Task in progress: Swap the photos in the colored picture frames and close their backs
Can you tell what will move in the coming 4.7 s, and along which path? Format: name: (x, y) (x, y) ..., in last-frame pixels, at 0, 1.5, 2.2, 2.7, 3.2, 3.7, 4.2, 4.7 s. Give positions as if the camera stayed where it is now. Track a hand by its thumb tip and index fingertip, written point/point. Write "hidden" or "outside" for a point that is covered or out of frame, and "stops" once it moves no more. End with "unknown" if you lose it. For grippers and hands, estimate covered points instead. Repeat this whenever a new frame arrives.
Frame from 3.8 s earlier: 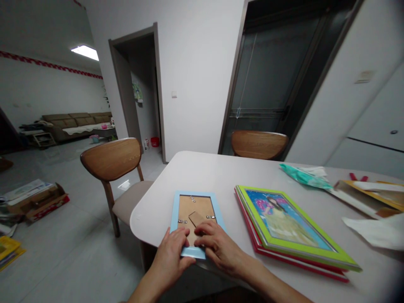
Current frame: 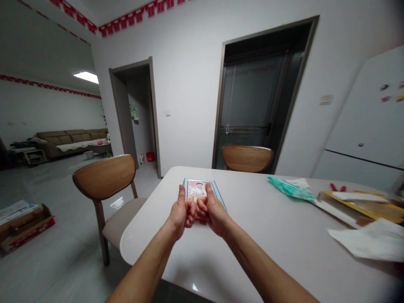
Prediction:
light blue picture frame: (201, 190) (214, 265) (210, 268) (210, 266) (209, 266) (210, 266) (208, 261) (208, 263)
left hand: (181, 184)/(192, 212) outside/(244, 302) (190, 255)/(187, 234) (184, 261)/(187, 234) (183, 263)/(186, 235) (183, 265)/(185, 235) (184, 260)/(185, 234) (184, 257)/(183, 232)
right hand: (207, 183)/(206, 209) (232, 246)/(222, 235) (228, 252)/(223, 239) (225, 247)/(219, 241) (203, 232)/(198, 229) (195, 242)/(193, 228) (189, 248)/(187, 248) (217, 299)/(206, 287)

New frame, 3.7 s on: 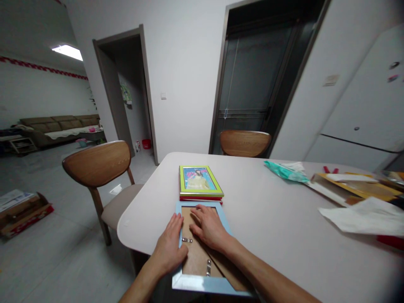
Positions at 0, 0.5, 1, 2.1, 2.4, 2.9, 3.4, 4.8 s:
light blue picture frame: (206, 246) (205, 242) (205, 244) (212, 248) (212, 248) (211, 243) (213, 242) (219, 247)
brown backing board with stand: (205, 244) (204, 240) (204, 242) (200, 234) (166, 229) (153, 230) (149, 230) (149, 230)
pink portrait photo with cream back: (196, 173) (196, 173) (196, 173) (196, 173) (196, 173) (211, 240) (211, 235) (177, 228)
left hand: (180, 246)/(182, 218) (181, 241)/(182, 218) (182, 239)/(180, 216) (185, 225)/(179, 210) (152, 220)/(150, 211) (137, 220)/(135, 210) (230, 275)/(233, 236) (175, 254)/(185, 236)
right hand: (192, 224)/(190, 212) (186, 231)/(184, 231) (214, 276)/(203, 266) (211, 243)/(203, 229) (211, 231)/(208, 220) (231, 228)/(228, 214) (227, 215)/(223, 200) (232, 224)/(228, 213)

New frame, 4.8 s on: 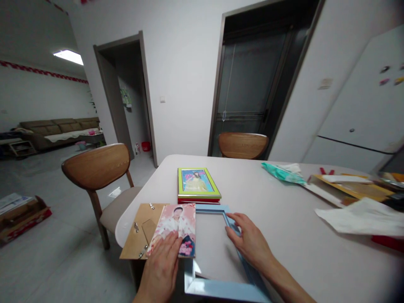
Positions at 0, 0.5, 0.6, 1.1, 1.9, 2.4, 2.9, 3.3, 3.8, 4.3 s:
light blue picture frame: (216, 248) (213, 247) (213, 247) (213, 247) (213, 247) (213, 247) (213, 247) (208, 241) stops
brown backing board with stand: (143, 231) (143, 231) (143, 231) (143, 231) (151, 233) (154, 225) (209, 241) (207, 237) stops
pink portrait photo with cream back: (174, 230) (206, 225) (218, 231) (216, 241) (213, 242) (214, 244) hidden hidden hidden hidden
left hand: (172, 256)/(182, 237) (186, 241)/(182, 225) (187, 249)/(181, 228) (210, 302)/(209, 259) (137, 259)/(141, 236) (143, 242)/(145, 232) (205, 276)/(206, 259) (199, 276)/(200, 259) (205, 295)/(201, 268) (209, 294)/(203, 270)
right hand: (229, 226)/(225, 215) (222, 214)/(213, 207) (230, 218)/(222, 208) (228, 223)/(221, 211) (176, 245)/(175, 227) (164, 242)/(163, 219) (240, 266)/(228, 243) (228, 263)/(220, 245) (225, 233)/(219, 227) (229, 231)/(221, 230)

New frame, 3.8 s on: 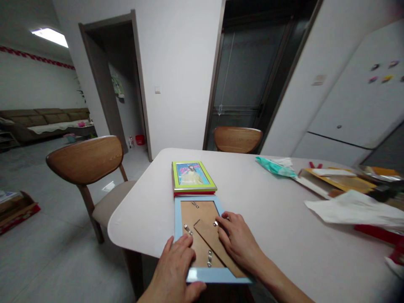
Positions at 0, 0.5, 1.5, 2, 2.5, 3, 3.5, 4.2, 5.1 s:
left hand: (201, 289)/(197, 262) (205, 288)/(199, 264) (202, 291)/(196, 267) (203, 290)/(197, 261) (200, 291)/(196, 266) (200, 290)/(196, 258) (196, 287)/(193, 266) (207, 294)/(203, 273) (208, 297)/(207, 274)
right hand: (221, 226)/(215, 221) (224, 225)/(217, 224) (194, 232)/(185, 224) (189, 237)/(184, 240) (195, 203)/(195, 207) (197, 201)/(196, 206) (211, 269)/(202, 272) (204, 217)/(199, 216) (192, 204)/(194, 205)

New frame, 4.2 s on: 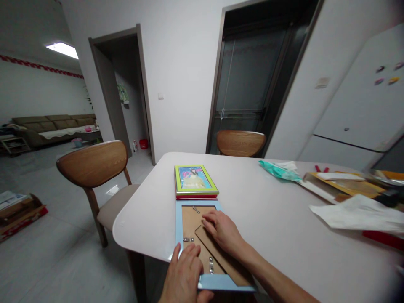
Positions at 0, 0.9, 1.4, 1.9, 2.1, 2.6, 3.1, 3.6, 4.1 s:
light blue picture frame: (206, 242) (204, 243) (207, 240) (211, 225) (222, 223) (265, 224) (260, 222) stops
lime green picture frame: (194, 179) (194, 179) (194, 179) (194, 179) (194, 179) (194, 179) (194, 179) (198, 180) (197, 216)
pink portrait photo with cream back: hidden hidden hidden hidden (222, 220) (265, 221) (260, 220) stops
right hand: (205, 220)/(201, 219) (194, 207)/(196, 208) (220, 199)/(218, 197) (219, 217)/(215, 206) (242, 211)/(244, 200) (284, 212)/(280, 203) (235, 194)/(234, 187) (215, 183)/(211, 181) (210, 246)/(202, 225)

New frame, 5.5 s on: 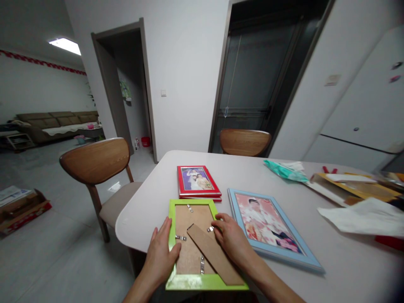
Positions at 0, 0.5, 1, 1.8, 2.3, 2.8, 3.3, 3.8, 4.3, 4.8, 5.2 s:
lime green picture frame: (199, 243) (199, 242) (197, 242) (198, 242) (198, 242) (202, 241) (213, 246) (208, 241) (212, 242) (208, 240) (207, 242)
brown backing board with stand: (199, 240) (198, 239) (197, 240) (196, 239) (197, 239) (202, 238) (190, 231) (155, 228) (150, 230) stops
blue photo of woman in gown: hidden hidden hidden hidden hidden hidden (214, 210) (207, 238) (210, 239) (192, 221) (165, 235)
left hand: (175, 242)/(172, 219) (175, 242)/(171, 219) (175, 242)/(171, 219) (173, 242)/(171, 220) (173, 242)/(171, 220) (179, 242)/(177, 220) (176, 223)/(177, 218) (144, 221)/(144, 221) (173, 239)/(169, 218) (187, 255)/(189, 224) (149, 249)/(145, 231)
right hand: (215, 225)/(208, 225) (200, 217)/(196, 215) (189, 211)/(186, 210) (182, 230)/(180, 232) (205, 270)/(197, 264) (208, 253)/(202, 236) (202, 236)/(197, 223) (226, 229)/(223, 219) (227, 218)/(226, 200) (222, 215)/(224, 197) (226, 222)/(224, 208)

